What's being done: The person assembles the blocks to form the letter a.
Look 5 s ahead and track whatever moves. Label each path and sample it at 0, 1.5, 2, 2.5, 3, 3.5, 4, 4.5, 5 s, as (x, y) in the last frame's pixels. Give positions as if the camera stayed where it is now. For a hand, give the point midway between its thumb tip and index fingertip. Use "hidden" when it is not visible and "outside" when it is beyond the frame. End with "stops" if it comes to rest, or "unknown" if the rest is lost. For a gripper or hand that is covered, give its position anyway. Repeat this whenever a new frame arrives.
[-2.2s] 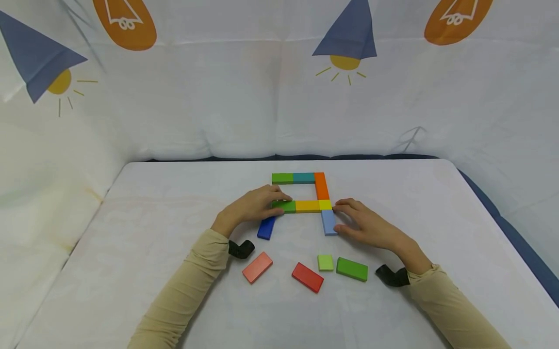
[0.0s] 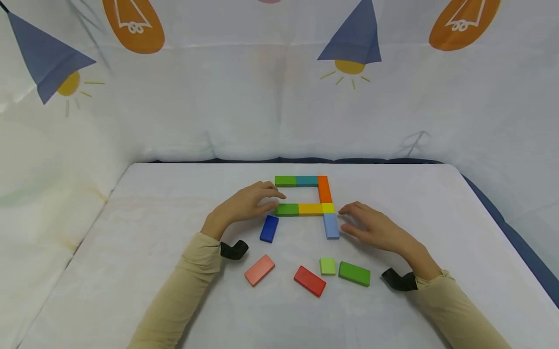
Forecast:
salmon pink rectangular block: (259, 270) (259, 270) (259, 270) (259, 270) (259, 270) (260, 271) (264, 274) (270, 274) (275, 272)
left hand: (281, 205) (269, 234) stops
right hand: (343, 226) (312, 259) (295, 275) (279, 281) (260, 290) (258, 292) (260, 287) (267, 282) (269, 277)

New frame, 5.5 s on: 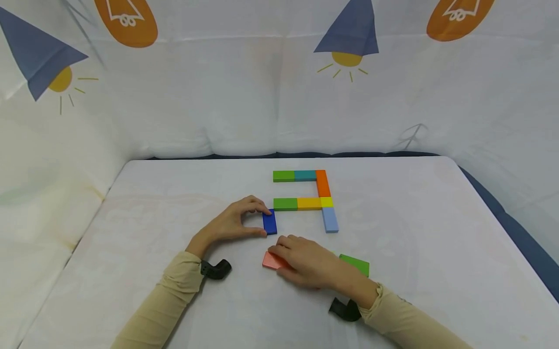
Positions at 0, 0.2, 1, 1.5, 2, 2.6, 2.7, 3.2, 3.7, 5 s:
salmon pink rectangular block: (277, 262) (278, 259) (282, 255) (285, 250) (286, 246) (286, 244) stops
right hand: (272, 266) (273, 264) (280, 259) (283, 253) (283, 248) (284, 246) stops

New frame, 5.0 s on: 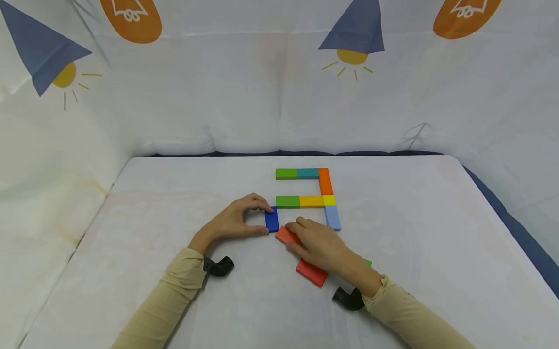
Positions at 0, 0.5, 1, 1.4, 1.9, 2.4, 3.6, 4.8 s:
right hand: (286, 241) (285, 242) (284, 243) (283, 242) (283, 242) (293, 239) (310, 267) (311, 274)

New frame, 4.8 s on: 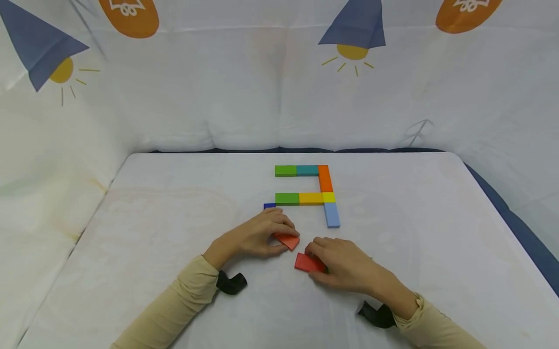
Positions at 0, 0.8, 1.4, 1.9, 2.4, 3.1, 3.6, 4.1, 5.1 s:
red rectangular block: (310, 264) (313, 254) (314, 250) (314, 248) (314, 248) (312, 243) (309, 240) stops
left hand: (292, 246) (295, 243) (295, 241) (293, 243) (291, 245) (289, 246) (287, 247) (273, 226) (268, 221)
right hand: (310, 271) (314, 260) (315, 255) (314, 253) (314, 252) (312, 247) (311, 245) (310, 243) (305, 245)

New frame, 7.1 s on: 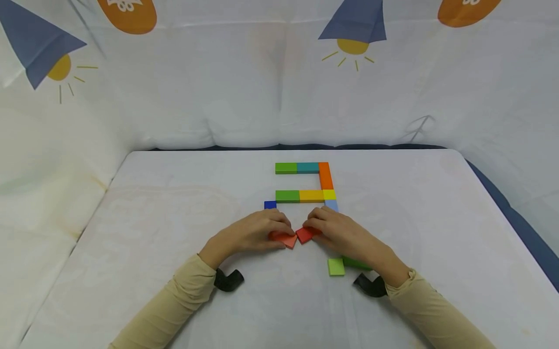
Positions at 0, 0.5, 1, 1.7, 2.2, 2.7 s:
light green square block: (335, 268) (335, 268) (335, 268) (336, 267) (337, 268) (336, 244)
left hand: (289, 245) (289, 246) (292, 244) (309, 235) (308, 240) (308, 242)

